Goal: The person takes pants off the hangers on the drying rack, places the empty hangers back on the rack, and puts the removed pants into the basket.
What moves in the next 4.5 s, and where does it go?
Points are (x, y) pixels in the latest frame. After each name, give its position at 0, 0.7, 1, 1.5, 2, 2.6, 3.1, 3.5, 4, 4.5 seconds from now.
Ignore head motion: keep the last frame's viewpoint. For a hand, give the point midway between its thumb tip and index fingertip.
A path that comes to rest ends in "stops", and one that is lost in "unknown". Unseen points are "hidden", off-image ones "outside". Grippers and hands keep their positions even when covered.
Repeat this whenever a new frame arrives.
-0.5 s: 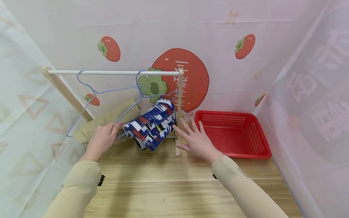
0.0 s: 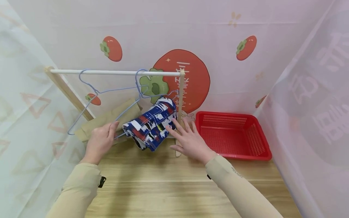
blue, white and red patterned pants: (152, 124) (150, 120) (149, 118) (151, 125) (152, 126) (154, 124) (153, 126) (157, 128) (159, 129) (161, 130)
blue wire hanger: (141, 100) (126, 95) (119, 96) (121, 107) (122, 109) (122, 110) (120, 111) (122, 112) (123, 113) (124, 114)
left hand: (112, 129) (105, 134) (103, 139) (108, 149) (113, 150) (118, 152) (113, 154) (114, 155) (114, 156) (113, 158)
right hand: (165, 137) (152, 138) unknown

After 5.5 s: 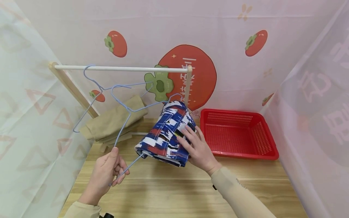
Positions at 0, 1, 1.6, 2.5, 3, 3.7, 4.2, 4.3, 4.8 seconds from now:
blue, white and red patterned pants: (168, 134) (170, 137) (169, 138) (166, 138) (168, 141) (176, 144) (182, 144) (182, 143) (186, 139)
blue wire hanger: (131, 113) (133, 117) (134, 119) (137, 121) (138, 122) (133, 123) (136, 109) (137, 106) (147, 95)
left hand: (117, 161) (118, 162) (120, 160) (123, 158) (122, 159) (117, 160) (119, 147) (120, 143) (128, 132)
right hand: (176, 148) (175, 140) (170, 140) (170, 137) (172, 139) (177, 141) (187, 139) (188, 138) (193, 134)

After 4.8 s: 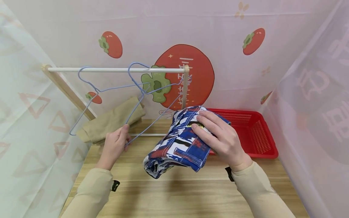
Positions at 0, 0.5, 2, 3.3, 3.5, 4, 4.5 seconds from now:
blue, white and red patterned pants: (184, 141) (192, 136) (219, 129) (253, 115) (263, 112) (280, 114) (268, 123)
blue wire hanger: (145, 96) (155, 93) (167, 96) stops
left hand: (125, 134) (134, 128) (144, 128) (149, 160) (154, 165) (161, 179) unknown
right hand: (190, 135) (201, 129) (229, 117) (277, 106) (292, 101) (310, 101) (278, 113)

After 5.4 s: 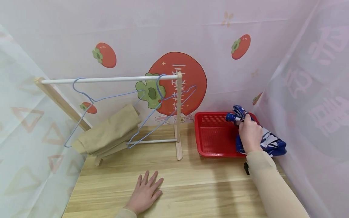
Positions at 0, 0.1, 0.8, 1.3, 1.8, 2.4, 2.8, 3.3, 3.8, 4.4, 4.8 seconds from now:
blue, white and red patterned pants: (256, 134) (255, 134) (247, 136) (233, 139) stops
right hand: (242, 119) (241, 118) (233, 119) (211, 128) (203, 138) (189, 149) (181, 166) (179, 181) (181, 190) stops

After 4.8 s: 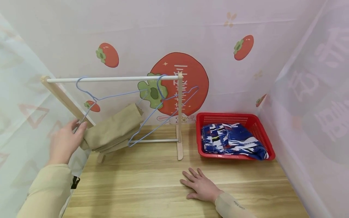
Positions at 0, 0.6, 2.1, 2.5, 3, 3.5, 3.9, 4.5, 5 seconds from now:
khaki pants: (112, 130) (114, 133) (113, 136) (111, 136) (108, 134) (107, 139) (110, 144) (115, 144) (123, 143)
blue wire hanger: (97, 101) (97, 103) (96, 105) (95, 105) (86, 100) (87, 107) (93, 114) (100, 114) (111, 113)
left hand: (78, 121) (83, 129) (80, 133) (76, 132) (67, 128) (67, 135) (76, 143) (91, 145) (104, 144)

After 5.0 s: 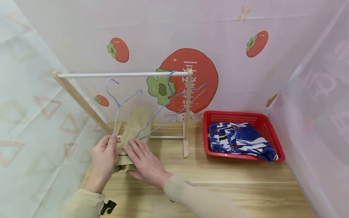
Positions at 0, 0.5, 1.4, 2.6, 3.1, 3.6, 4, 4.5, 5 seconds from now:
khaki pants: (131, 138) (137, 137) (138, 144) (153, 148) (157, 147) (161, 145) (161, 146) (159, 146) (154, 146)
blue wire hanger: (120, 108) (125, 109) (126, 113) (138, 121) (144, 122) (145, 123) (148, 127) (145, 125) (138, 125)
left hand: (113, 139) (119, 140) (119, 145) (121, 150) (124, 151) (123, 151) (125, 152) (122, 150) (118, 148)
right hand: (123, 160) (126, 154) (138, 160) (157, 154) (158, 152) (160, 149) (160, 149) (159, 148) (157, 145)

